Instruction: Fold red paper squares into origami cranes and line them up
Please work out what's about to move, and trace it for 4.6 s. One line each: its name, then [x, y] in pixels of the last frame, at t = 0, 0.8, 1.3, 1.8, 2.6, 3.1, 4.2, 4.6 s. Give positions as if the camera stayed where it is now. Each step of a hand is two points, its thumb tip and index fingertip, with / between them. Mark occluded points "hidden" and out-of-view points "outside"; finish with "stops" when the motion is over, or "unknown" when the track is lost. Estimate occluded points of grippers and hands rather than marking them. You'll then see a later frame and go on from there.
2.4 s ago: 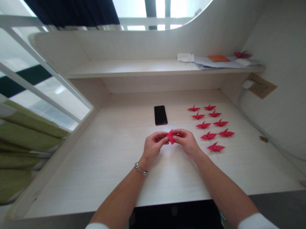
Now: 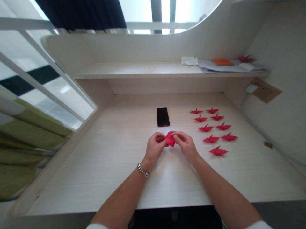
left hand: [171, 141]/[165, 138] [173, 146]/[171, 138] [172, 141]/[170, 141] [168, 143]/[168, 141] [171, 141]/[169, 136] [168, 140]/[167, 137] [173, 142]/[171, 136] [170, 141]/[170, 136]
right hand: [174, 137]/[171, 136] [173, 145]/[170, 138] [174, 141]/[170, 138] [173, 141]/[171, 141] [171, 140]/[169, 138] [170, 145]/[168, 139] [172, 138]/[171, 139] [171, 142]/[169, 138]

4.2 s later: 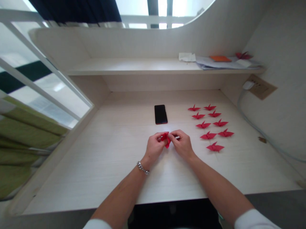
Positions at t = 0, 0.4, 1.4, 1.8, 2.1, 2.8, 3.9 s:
right hand: [170, 135]/[169, 136] [169, 138]/[167, 135] [171, 135]/[169, 136] [169, 137]/[169, 135] [170, 136]/[170, 134] [171, 136]/[170, 135] [168, 141]/[168, 143]

